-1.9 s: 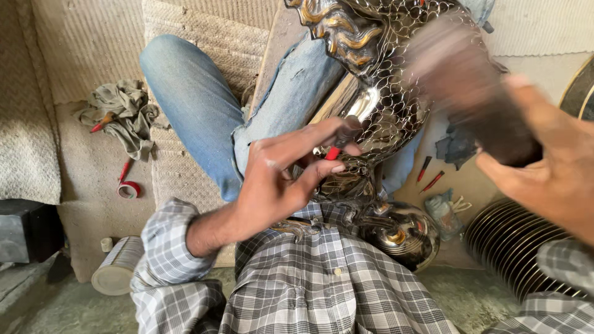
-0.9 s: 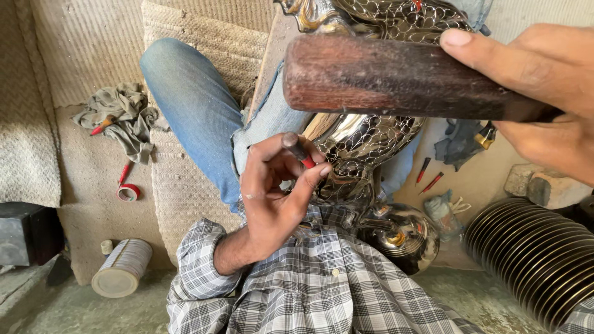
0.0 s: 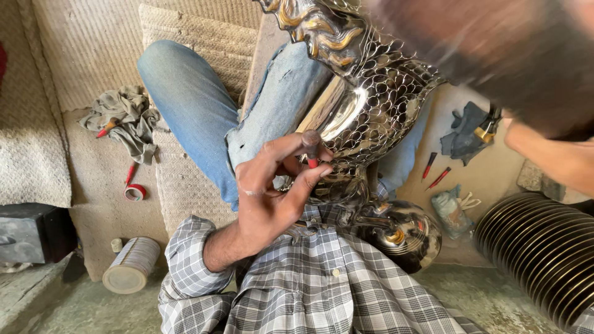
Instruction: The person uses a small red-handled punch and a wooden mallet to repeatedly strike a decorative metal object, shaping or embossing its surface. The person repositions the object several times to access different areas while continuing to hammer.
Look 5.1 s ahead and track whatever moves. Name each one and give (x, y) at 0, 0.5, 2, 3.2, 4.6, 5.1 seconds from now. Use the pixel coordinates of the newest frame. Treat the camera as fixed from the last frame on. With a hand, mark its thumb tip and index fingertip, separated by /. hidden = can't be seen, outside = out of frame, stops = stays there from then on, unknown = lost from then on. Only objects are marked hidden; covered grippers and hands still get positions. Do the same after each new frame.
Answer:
small red-handled metal punch: (312, 154) (325, 152) (375, 197) (313, 173) (370, 195) (375, 215)
dark wooden mallet: (492, 60) (495, 87) (478, 203) (406, 137) (440, 184) (467, 218)
left hand: (325, 166)/(313, 137) (326, 168)/(327, 133) (323, 181)/(379, 190) (323, 170)/(308, 149) (344, 192)/(385, 185) (344, 214)/(393, 209)
right hand: (493, 116)/(485, 68) (484, 153)/(485, 125) (442, 189)/(453, 191) (479, 160)/(446, 123) (443, 186)/(476, 177) (437, 196)/(463, 193)

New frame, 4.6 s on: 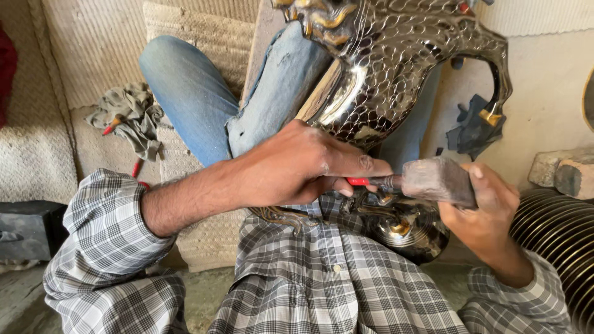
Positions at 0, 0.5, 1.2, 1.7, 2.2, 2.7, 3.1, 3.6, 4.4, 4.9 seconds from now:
small red-handled metal punch: (371, 182) (376, 204) (384, 199) (374, 214) (371, 165) (371, 195) (374, 194) (357, 160) (326, 147) (305, 145)
dark wooden mallet: (441, 182) (468, 215) (475, 231) (443, 231) (480, 209) (563, 245) (564, 235) (457, 148) (428, 117) (390, 67)
left hand: (346, 180)/(386, 171) (346, 204)/(393, 198) (362, 200)/(401, 200) (344, 211)/(392, 224) (352, 179)/(393, 154) (343, 199)/(392, 192) (333, 178)/(386, 184) (337, 163)/(365, 142) (327, 159)/(332, 118) (318, 158)/(308, 125)
right hand: (444, 185)/(475, 173) (438, 194)/(463, 189) (448, 174)/(473, 185) (454, 189)/(481, 224) (501, 212)/(512, 197) (495, 187)/(515, 195) (493, 187)/(518, 187) (491, 167)/(494, 116) (501, 135)/(473, 89) (465, 95)/(410, 47)

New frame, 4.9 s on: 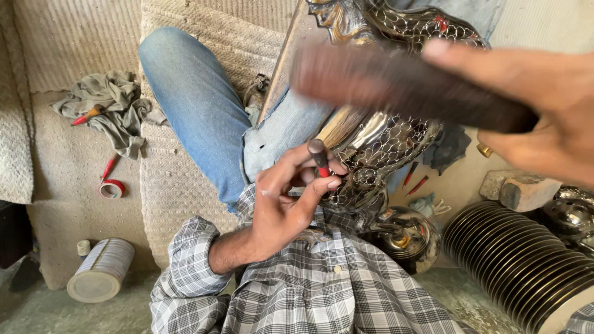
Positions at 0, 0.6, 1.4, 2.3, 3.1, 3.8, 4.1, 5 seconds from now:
small red-handled metal punch: (321, 162) (314, 170) (324, 147) (385, 167) (381, 168) (389, 202) (392, 210) (398, 176)
dark wooden mallet: (413, 88) (399, 123) (504, 96) (517, 216) (482, 141) (524, 243) (484, 233) (493, 210)
left hand: (333, 176)/(326, 142) (327, 182)/(312, 159) (336, 161)/(328, 129) (365, 182)/(404, 151) (356, 172)/(399, 148) (347, 192)/(417, 191) (344, 196)/(425, 206) (380, 195)/(424, 163)
right hand: (482, 126)/(441, 74) (489, 110)/(403, 79) (470, 172)/(495, 126) (493, 190)/(505, 199) (469, 180)/(515, 138) (457, 199)/(475, 201) (443, 198)/(478, 197) (467, 202)/(512, 202)

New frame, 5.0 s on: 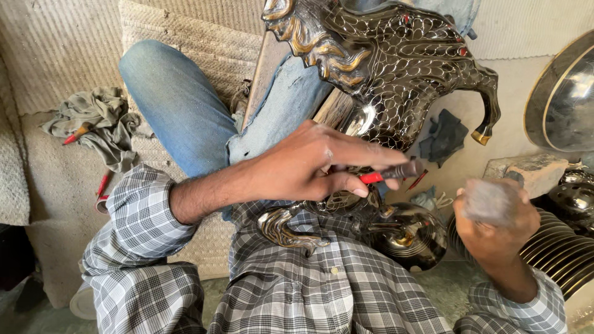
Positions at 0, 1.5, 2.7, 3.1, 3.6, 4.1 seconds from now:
small red-handled metal punch: (385, 173) (359, 160) (355, 166) (373, 181) (374, 206) (378, 222)
dark wooden mallet: (489, 204) (490, 86) (479, 95) (543, 147) (460, 223) (543, 260)
left hand: (369, 194)/(408, 159) (348, 176)/(363, 139) (347, 185)/(357, 145) (354, 189)/(381, 165) (353, 207)/(395, 194) (343, 202)/(393, 217)
right hand: (463, 198)/(506, 194) (470, 165)/(475, 101) (491, 168)/(482, 102) (475, 191)/(496, 169) (466, 211)/(504, 196) (487, 226)/(498, 231)

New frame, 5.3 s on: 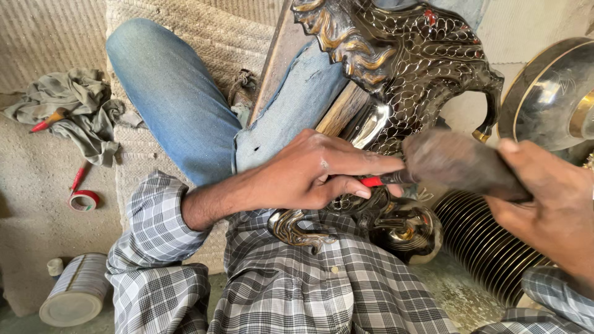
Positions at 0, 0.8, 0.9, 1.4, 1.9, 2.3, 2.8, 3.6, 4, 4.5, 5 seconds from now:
small red-handled metal punch: (381, 180) (343, 156) (335, 155) (323, 158) (362, 165) (333, 154) (337, 163) (320, 153) (350, 159) (361, 164) (375, 185)
dark wooden mallet: (464, 165) (457, 86) (430, 107) (409, 106) (482, 110) (459, 120) (467, 91) (408, 113) (458, 101) (454, 147) (585, 217)
left hand: (369, 193)/(400, 163) (350, 174)/(348, 138) (345, 171)/(338, 136) (340, 172)/(320, 149) (351, 181)/(363, 149) (340, 174)/(341, 139) (338, 177)/(346, 154) (331, 167)/(320, 130) (349, 175)/(360, 147) (356, 178)/(378, 161) (358, 179)/(387, 177)
right hand: (476, 191)/(492, 144) (505, 135)/(483, 68) (501, 132)/(459, 68) (497, 109)/(424, 69) (513, 161)/(505, 73) (512, 155)/(508, 96) (531, 143)/(502, 91) (512, 129)/(432, 78) (516, 138)/(495, 77) (528, 180)/(510, 138) (530, 194)/(544, 184)

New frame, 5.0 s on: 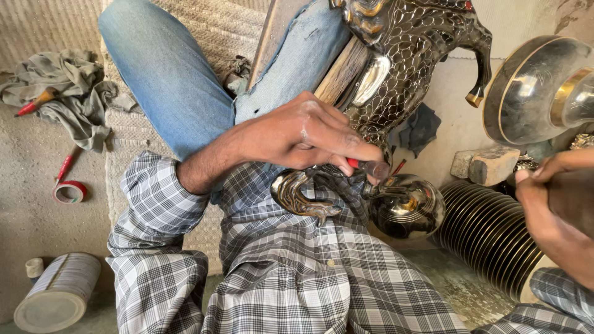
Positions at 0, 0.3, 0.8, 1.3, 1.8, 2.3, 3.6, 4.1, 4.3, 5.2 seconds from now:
small red-handled metal punch: (364, 166) (361, 175) (291, 132) (290, 175) (292, 170) (303, 156) hidden hidden (243, 235) (361, 212)
dark wooden mallet: (574, 199) (500, 225) (518, 136) hidden hidden hidden hidden hidden hidden (434, 187)
decorative metal horse statue: (404, 79) (404, 79) (404, 79) (391, 101) (391, 108) (391, 107) (363, 127) (366, 129) (364, 122) (384, 101)
left hand: (347, 163)/(375, 155) (341, 170)/(373, 163) (302, 136)/(307, 115) (318, 189)/(304, 170) (323, 184)/(305, 163) (331, 172)/(310, 161) (308, 224)/(289, 220) (294, 228)/(272, 218) (273, 224)/(247, 217) (360, 227)/(381, 200)
right hand: (520, 180)/(532, 170) (495, 198)/(485, 187) (459, 155)/(519, 143) (481, 184)/(471, 155) (370, 200)/(378, 188) (369, 196)/(372, 182) (347, 213)/(347, 205) (348, 218)/(349, 206) (349, 223)/(352, 205) (350, 233)/(364, 201)

